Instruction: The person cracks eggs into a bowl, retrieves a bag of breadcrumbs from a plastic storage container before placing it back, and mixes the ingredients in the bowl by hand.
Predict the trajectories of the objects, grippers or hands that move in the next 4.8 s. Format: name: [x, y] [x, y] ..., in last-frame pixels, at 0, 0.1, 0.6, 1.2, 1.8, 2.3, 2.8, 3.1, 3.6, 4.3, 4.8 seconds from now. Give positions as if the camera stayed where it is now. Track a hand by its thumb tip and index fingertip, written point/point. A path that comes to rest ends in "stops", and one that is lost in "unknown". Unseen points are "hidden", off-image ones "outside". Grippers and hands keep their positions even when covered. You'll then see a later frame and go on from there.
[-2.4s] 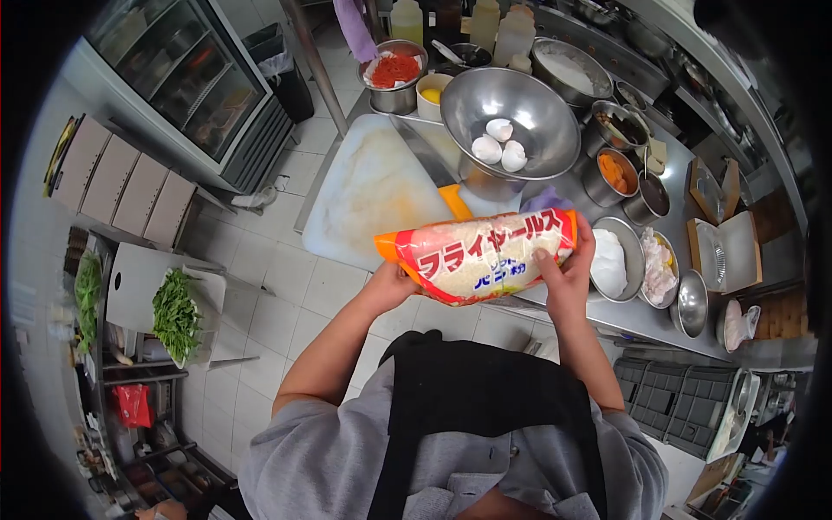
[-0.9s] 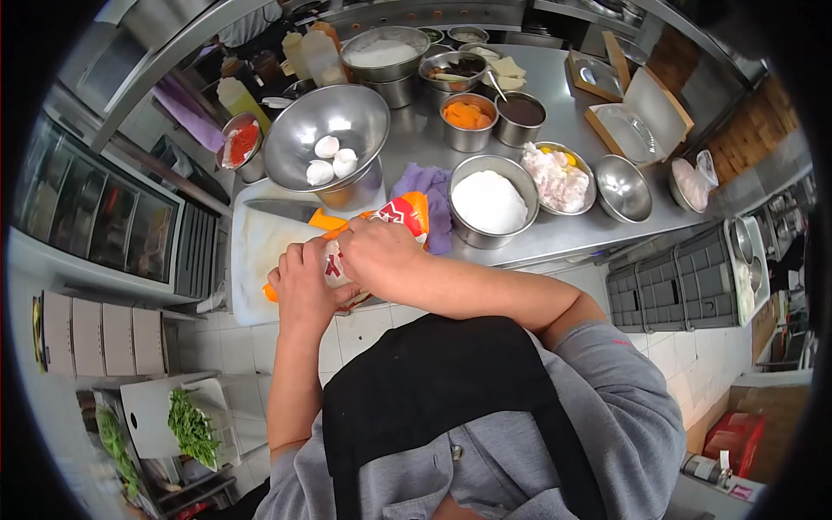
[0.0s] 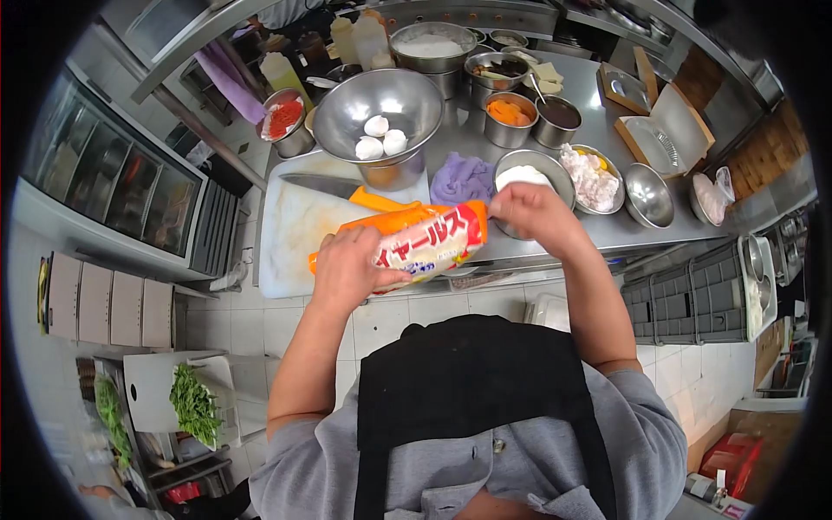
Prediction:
orange bag of breadcrumbs: [406, 243] [406, 252] [346, 236] [360, 230] [361, 230] [361, 230] [358, 230] [357, 229] [355, 238] [341, 256] [325, 235]
round white paper towel: [520, 178] [520, 178] [520, 178] [520, 178] [528, 191] [547, 165] [542, 165] [476, 168] [442, 189] [471, 234] [471, 234]
thin rubber band: [490, 208] [481, 182] hidden hidden hidden hidden hidden hidden hidden hidden hidden
left hand: [403, 275]/[375, 242] [401, 288]/[371, 259] [336, 270]/[301, 265] [339, 255]/[313, 244] [341, 254]/[312, 245] [340, 253]/[311, 243] [340, 252]/[311, 244] [334, 245]/[310, 243] [331, 245]/[309, 252] [331, 240]/[323, 202] [281, 158]/[282, 171]
right hand: [488, 202]/[492, 204] [480, 182]/[482, 189] [451, 195]/[454, 198] [527, 185]/[530, 175] [536, 190]/[535, 167] [553, 164]/[539, 145] [558, 163]/[550, 147] [499, 152]/[497, 136] [438, 222]/[428, 188] [370, 197]/[355, 159] [369, 177]/[358, 175]

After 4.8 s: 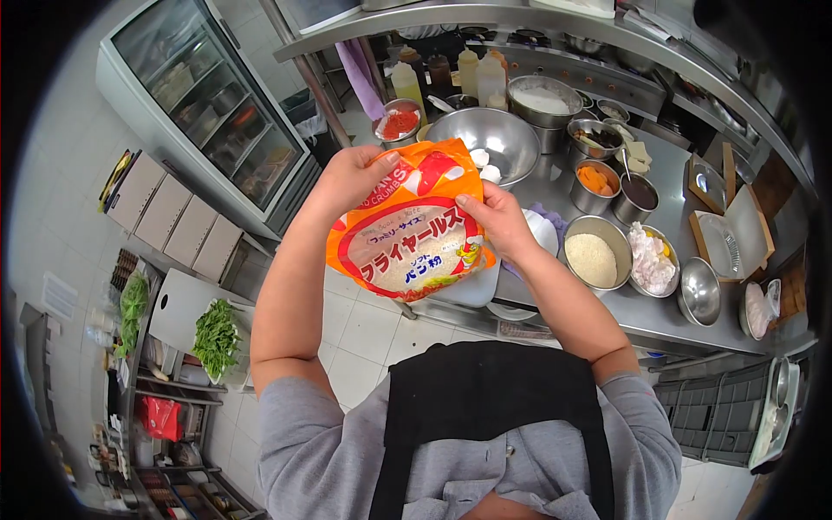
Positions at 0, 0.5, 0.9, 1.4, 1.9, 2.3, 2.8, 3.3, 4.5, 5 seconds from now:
orange bag of breadcrumbs: [411, 227] [407, 229] [399, 227] [398, 229] [415, 212] [500, 141] [690, 213] [697, 263] stops
left hand: [397, 153]/[393, 165] [412, 151]/[397, 148] [385, 147]/[379, 146] [389, 179]/[387, 162] [395, 138]/[404, 122] outside [716, 110]/[680, 105] [662, 183]/[650, 191] [636, 196]/[636, 210] [638, 200]/[638, 213]
right hand: [461, 194]/[453, 190] [469, 171]/[453, 179] [470, 172]/[452, 177] [472, 172]/[454, 175] [511, 182]/[490, 171] [586, 283]/[566, 225] [705, 329]/[705, 278] [713, 346]/[730, 324] [733, 328]/[753, 314] [740, 329]/[757, 317]

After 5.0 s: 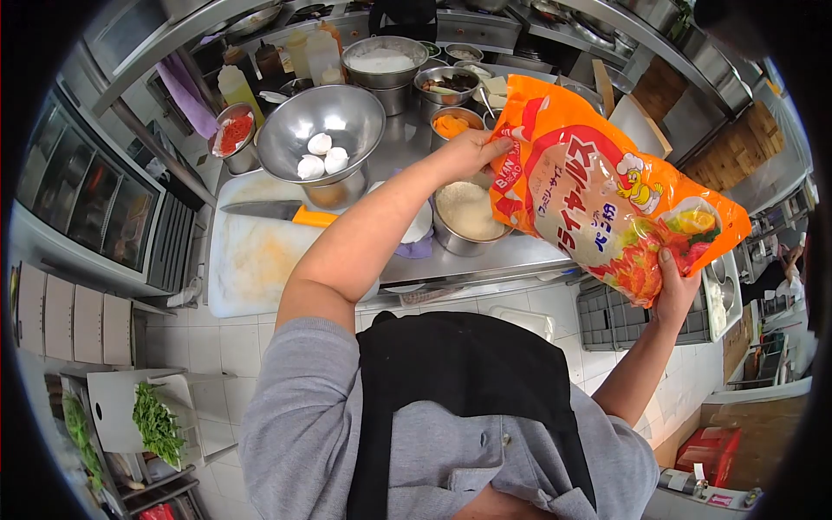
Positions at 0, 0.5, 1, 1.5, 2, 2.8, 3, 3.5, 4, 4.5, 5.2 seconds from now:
orange bag of breadcrumbs: [601, 188] [603, 189] [607, 188] [612, 191] [612, 195] [595, 204] [589, 211] [578, 193] [352, 165] [278, 247] [295, 247]
left hand: [512, 139]/[514, 153] [506, 133]/[510, 147] [512, 132]/[517, 145] [510, 133]/[517, 143] [511, 133]/[518, 142] [569, 139]/[554, 141] [588, 147]/[572, 143] [628, 121]/[603, 97] outside [233, 170]/[239, 156] [236, 297]/[198, 239]
right hand: [664, 245]/[680, 227] [667, 242]/[682, 224] [670, 243]/[686, 224] [676, 245]/[692, 227] [672, 247]/[688, 231] [635, 262]/[640, 251] [624, 268]/[622, 253] [596, 252]/[573, 231] [386, 267]/[356, 258] [374, 274]/[374, 270] [363, 151]/[364, 128]

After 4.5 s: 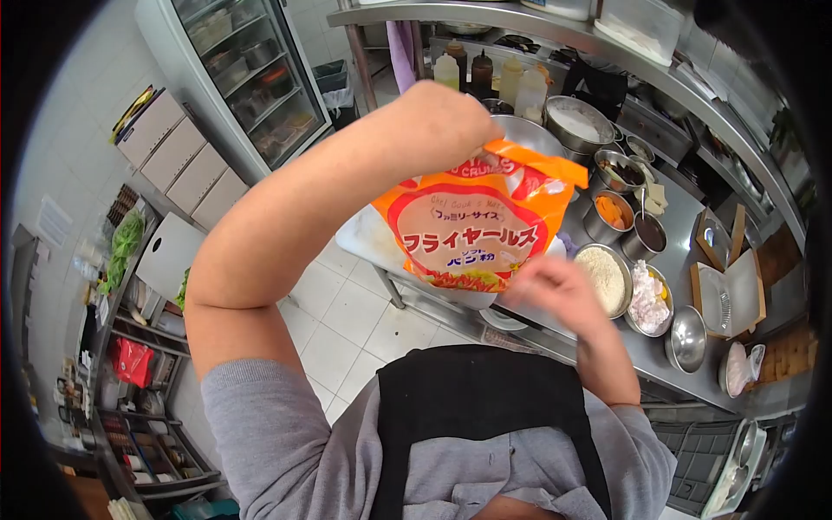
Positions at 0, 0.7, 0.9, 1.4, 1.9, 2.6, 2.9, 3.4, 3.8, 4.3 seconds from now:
orange bag of breadcrumbs: [471, 218] [467, 229] [473, 228] [470, 199] [474, 200] [460, 218] [459, 208] [457, 218] [454, 234] [453, 243]
left hand: [472, 145]/[477, 138] [397, 235]/[380, 175] [425, 266]/[429, 216] [428, 203]/[422, 183] [410, 188]/[410, 177] [405, 208]/[402, 186] [387, 177]/[385, 161] [378, 154]/[383, 155] [389, 172]/[384, 164] [414, 243]/[429, 206]
right hand: [522, 281]/[522, 279] [557, 190]/[562, 174] [532, 239]/[546, 206] [524, 216]/[523, 211] [527, 217]/[525, 207] [510, 227]/[512, 212] [540, 189]/[536, 182] [543, 168]/[539, 161] [535, 200]/[544, 171] [507, 229]/[505, 186]

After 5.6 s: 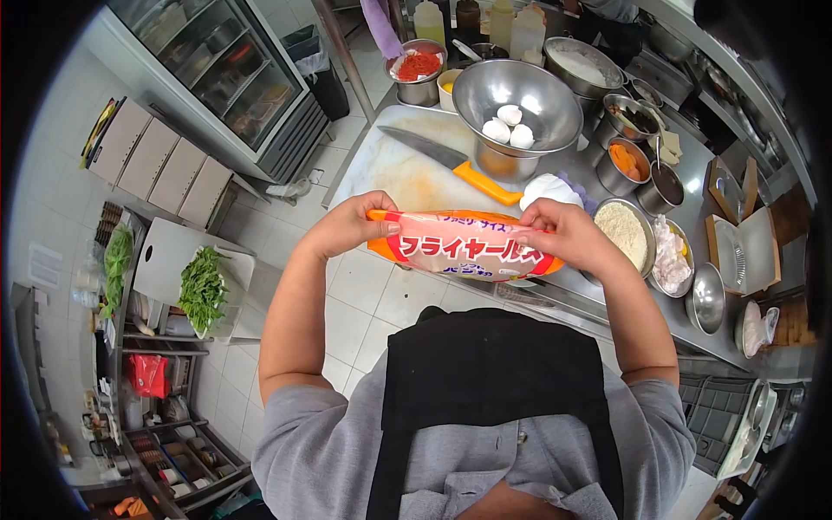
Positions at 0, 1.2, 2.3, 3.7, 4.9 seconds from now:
orange bag of breadcrumbs: [464, 246] [468, 246] [454, 244] [460, 243] [470, 229]
left hand: [400, 225]/[395, 218] [398, 200]/[390, 201] [390, 188]/[389, 185] [431, 239]/[405, 235] [469, 226]/[470, 187]
right hand: [522, 238]/[527, 227] [526, 226]/[529, 229] [496, 258]/[492, 199] [489, 245]/[510, 238] [487, 200]/[500, 205]

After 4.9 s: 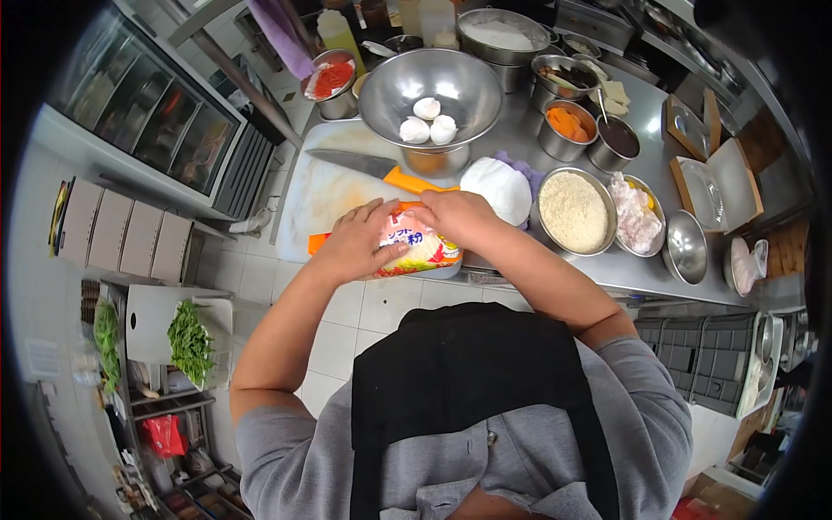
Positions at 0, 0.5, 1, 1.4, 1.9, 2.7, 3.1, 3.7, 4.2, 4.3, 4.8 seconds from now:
orange bag of breadcrumbs: [403, 242] [395, 255] [394, 271] [404, 273] [327, 235] [319, 227] [321, 229] [324, 233] [327, 235] [330, 243] [363, 283]
round white paper towel: [497, 190] [497, 190] [497, 190] [497, 190] [493, 183] [486, 195] [540, 176] [403, 216] [394, 234] stops
left hand: [400, 240]/[394, 199] [402, 265]/[407, 220] [404, 284]/[405, 226] [408, 290]/[397, 226] [292, 228]/[328, 210] [294, 211]/[325, 188] unknown
right hand: [413, 209]/[431, 208] [424, 237]/[436, 217] [429, 260]/[441, 242] [452, 260]/[460, 248] [495, 205]/[500, 191] [521, 202]/[523, 205] [584, 195]/[584, 197] [431, 244]/[428, 230] [496, 190]/[495, 185] [494, 190]/[494, 184] [466, 187]/[468, 180]

